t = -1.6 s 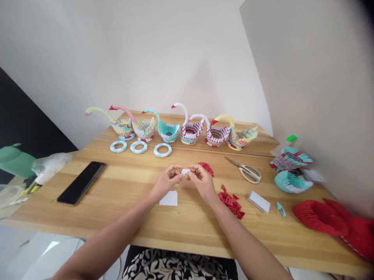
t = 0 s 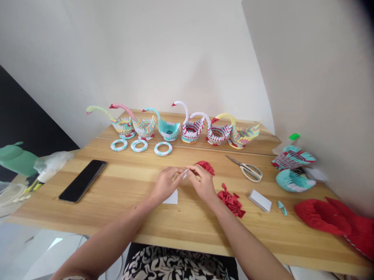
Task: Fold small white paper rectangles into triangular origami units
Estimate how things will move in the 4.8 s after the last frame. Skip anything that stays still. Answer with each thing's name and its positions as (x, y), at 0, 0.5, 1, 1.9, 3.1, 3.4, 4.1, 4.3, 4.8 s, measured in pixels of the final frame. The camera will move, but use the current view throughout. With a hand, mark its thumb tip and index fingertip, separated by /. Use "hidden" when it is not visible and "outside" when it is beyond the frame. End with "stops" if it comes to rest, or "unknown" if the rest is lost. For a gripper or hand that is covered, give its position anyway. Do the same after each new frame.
left hand: (183, 174)/(185, 174) (183, 173)/(185, 175) (184, 173)/(185, 175) (183, 177)/(188, 170) (182, 173)/(182, 164) stops

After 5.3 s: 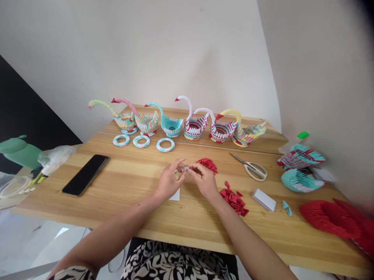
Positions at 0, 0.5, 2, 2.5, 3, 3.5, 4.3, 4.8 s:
left hand: (183, 172)/(185, 159) (185, 172)/(186, 160) (185, 172)/(186, 160) (187, 168)/(185, 172) (186, 168)/(188, 172) (188, 171)/(189, 171) (186, 169)/(186, 173) (184, 168)/(184, 175)

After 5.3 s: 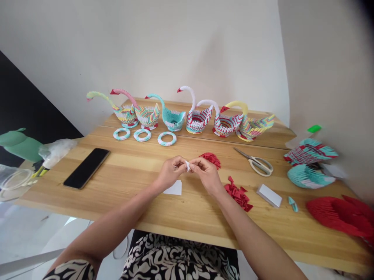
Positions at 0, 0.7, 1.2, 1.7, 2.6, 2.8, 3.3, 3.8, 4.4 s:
left hand: (188, 165)/(187, 169) (192, 166)/(189, 166) (192, 167)/(190, 166) (191, 167)/(188, 168) (191, 166)/(190, 167) (191, 167)/(191, 167) (191, 168)/(191, 170) (192, 166)/(191, 172) (192, 169)/(192, 175)

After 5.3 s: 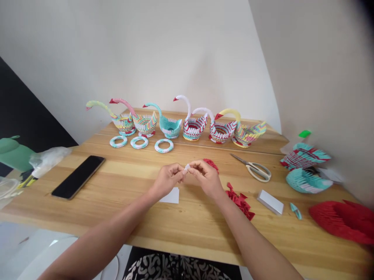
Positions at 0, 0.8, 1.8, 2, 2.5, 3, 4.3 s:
scissors with cream handles: (252, 167) (252, 167) (252, 167) (252, 167) (252, 167) (252, 167) (211, 200)
left hand: (188, 171)/(185, 178) (187, 168)/(187, 173) (188, 169)/(190, 169) (188, 168)/(191, 173) (180, 163)/(181, 163) (179, 164)/(182, 164) (184, 166)/(186, 170)
right hand: (189, 168)/(188, 168) (191, 169)/(186, 170) (193, 168)/(190, 172) (193, 169)/(189, 171) (235, 158)/(229, 157) (254, 168)/(253, 165) (218, 206)/(210, 192)

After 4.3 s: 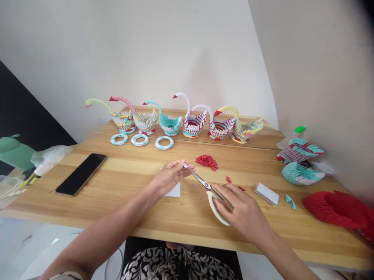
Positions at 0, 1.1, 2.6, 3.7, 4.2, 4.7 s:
small folded white paper: (186, 166) (184, 165) (185, 166) (194, 171) (195, 174) (194, 171)
scissors with cream handles: (212, 192) (208, 192) (203, 189) (260, 163) stops
left hand: (186, 161)/(187, 165) (183, 160)/(186, 163) (185, 160)/(187, 163) (195, 171)/(195, 171) (196, 176)/(196, 175) (191, 169)/(189, 171)
right hand: (218, 198)/(210, 186) (211, 194)/(204, 187) (207, 194)/(201, 186) (199, 175)/(196, 173) (201, 174)/(198, 175) (194, 172)/(193, 171)

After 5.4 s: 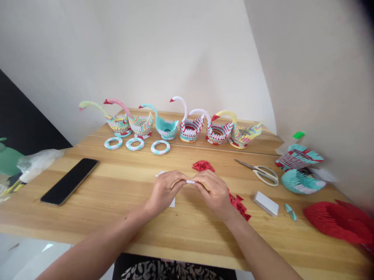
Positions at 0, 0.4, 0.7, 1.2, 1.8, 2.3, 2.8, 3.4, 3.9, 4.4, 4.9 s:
left hand: (187, 181)/(191, 182) (187, 181)/(190, 183) (188, 181)/(189, 183) (188, 182)/(189, 184) (187, 181)/(188, 185) (187, 181)/(188, 184) (188, 182)/(189, 183) (189, 183)/(188, 186) (187, 181)/(190, 186) (159, 168)/(157, 173) (162, 168)/(160, 173)
right hand: (195, 183)/(189, 182) (195, 183)/(189, 183) (195, 183)/(190, 183) (194, 183)/(190, 184) (196, 183)/(190, 183) (196, 184)/(190, 183) (195, 184)/(191, 185) (195, 183)/(192, 185) (195, 181)/(191, 184) (181, 190)/(177, 188) (164, 210)/(162, 198)

